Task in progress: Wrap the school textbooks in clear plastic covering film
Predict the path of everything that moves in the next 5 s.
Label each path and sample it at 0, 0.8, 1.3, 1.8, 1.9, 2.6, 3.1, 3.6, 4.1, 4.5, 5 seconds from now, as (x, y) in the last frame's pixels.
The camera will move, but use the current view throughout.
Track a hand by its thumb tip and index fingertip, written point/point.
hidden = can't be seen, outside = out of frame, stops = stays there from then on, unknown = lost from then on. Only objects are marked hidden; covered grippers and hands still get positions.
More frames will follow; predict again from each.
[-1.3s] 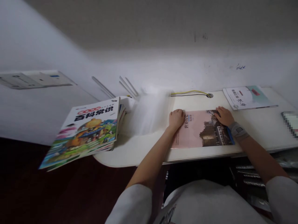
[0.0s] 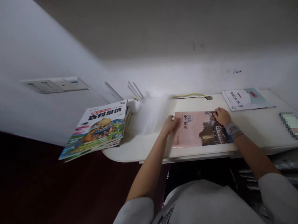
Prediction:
pink history textbook: (201, 128) (201, 127) (196, 120) (247, 99) (248, 98) (247, 98) (243, 98) stops
clear plastic book cover: (151, 114) (151, 114) (151, 114) (151, 114) (151, 114) (151, 114) (151, 114) (151, 114) (152, 116) (158, 114) (197, 124)
left hand: (179, 118)/(177, 119) (179, 132)/(180, 128) (174, 132)/(173, 125) (226, 106)/(225, 100) (230, 104)/(229, 99) (231, 103)/(231, 101) (211, 108)/(211, 103) (140, 132)/(132, 126) (137, 130)/(137, 124) (175, 126)/(179, 118) (232, 153)/(237, 149)
right hand: (214, 113)/(215, 111) (214, 113)/(215, 111) (222, 119)/(218, 115) (230, 128)/(228, 123) (230, 128)/(227, 123) (230, 127)/(227, 123) (231, 129)/(228, 124) (233, 131)/(231, 126) (233, 131)/(231, 125) (233, 130)/(232, 125) (232, 129)/(229, 125)

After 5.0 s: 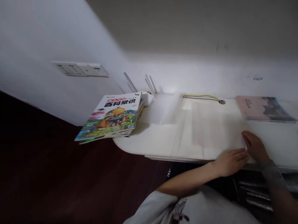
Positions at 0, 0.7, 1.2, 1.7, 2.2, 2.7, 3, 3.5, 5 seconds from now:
clear plastic book cover: (207, 128) (214, 131) (212, 137) (214, 137) (209, 123) (210, 127) (212, 130) (204, 127) (212, 131)
left hand: (244, 164)/(249, 161) (192, 132)/(191, 122) (177, 169)/(177, 147) (178, 153)/(178, 144) (198, 152)/(196, 132) (160, 122)/(149, 110) (216, 159)/(212, 140) (172, 137)/(173, 131) (130, 115)/(129, 115)
right hand: (244, 138)/(241, 134) (238, 145)/(236, 136) (244, 156)/(242, 145) (248, 164)/(252, 157) (203, 146)/(200, 134) (215, 149)/(213, 139) (216, 154)/(213, 142) (224, 162)/(223, 148) (227, 153)/(225, 146)

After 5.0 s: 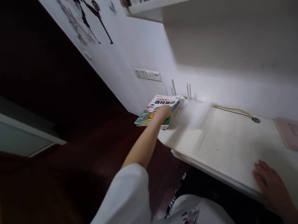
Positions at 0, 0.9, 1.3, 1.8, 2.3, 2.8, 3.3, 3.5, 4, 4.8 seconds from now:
clear plastic book cover: (233, 142) (233, 142) (233, 142) (233, 142) (233, 142) (233, 142) (233, 142) (270, 154) (269, 154) (272, 156)
cartoon encyclopedia book with white back: (157, 110) (209, 115) (222, 133) (216, 137) (215, 138) (216, 138) (222, 136) (227, 140) (225, 140) (229, 142)
left hand: (171, 113)/(170, 112) (188, 120)/(188, 111) (206, 133)/(204, 126) (197, 137)/(197, 134) (195, 140)/(195, 135) (199, 142)/(198, 135) (239, 173)/(241, 149) (252, 180)/(258, 161) (254, 178)/(255, 165) (265, 183)/(264, 168)
right hand: (256, 178)/(253, 170) (254, 171)/(253, 163) (254, 171)/(252, 163) (254, 171)/(252, 163) (243, 169)/(239, 158) (227, 171)/(225, 159) (239, 159)/(239, 170) (259, 169)/(258, 178) (259, 187)/(263, 173) (264, 189)/(270, 173)

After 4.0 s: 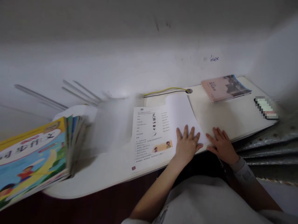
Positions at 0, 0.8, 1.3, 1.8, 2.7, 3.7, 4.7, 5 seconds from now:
cartoon encyclopedia book with white back: (165, 132) (170, 132) stops
left hand: (202, 145)/(200, 134) (209, 142)/(206, 130) (211, 147)/(208, 134) (211, 152)/(209, 137) (200, 114)/(196, 108) (196, 105)/(196, 100) (193, 99)/(195, 99) (193, 99)/(195, 101)
right hand: (208, 147)/(206, 135) (210, 146)/(210, 131) (209, 146)/(210, 132) (210, 146)/(209, 133) (209, 146)/(208, 133) (208, 146)/(207, 133) (209, 139)/(209, 129) (206, 141)/(206, 130)

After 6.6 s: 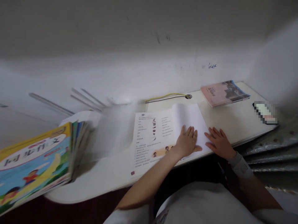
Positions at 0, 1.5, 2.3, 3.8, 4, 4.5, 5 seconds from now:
cartoon encyclopedia book with white back: (170, 136) (173, 135) (175, 134) (178, 136) (178, 136) stops
left hand: (202, 149)/(198, 132) (206, 145)/(200, 128) (208, 145)/(203, 127) (204, 142)/(198, 127) unknown
right hand: (208, 143)/(205, 134) (209, 134)/(205, 122) (209, 134)/(205, 123) stops

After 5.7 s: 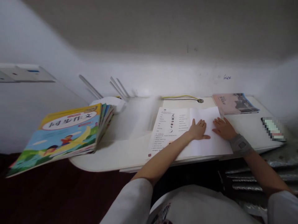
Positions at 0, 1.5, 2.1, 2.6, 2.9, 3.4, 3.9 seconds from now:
clear plastic book cover: (221, 124) (153, 127) (160, 127) (162, 122) (163, 122) (159, 126) (160, 121)
left hand: (211, 137)/(207, 124) (159, 136)/(159, 127) (170, 151)/(173, 139) (168, 137)/(169, 129) (171, 132)/(169, 127) (167, 134)/(161, 126) (168, 138)/(162, 128)
right hand: (215, 128)/(214, 121) (174, 147)/(166, 135) (176, 147)/(168, 143) (179, 149)/(170, 143) (180, 150)/(170, 142) (181, 143)/(178, 133) (195, 143)/(194, 133)

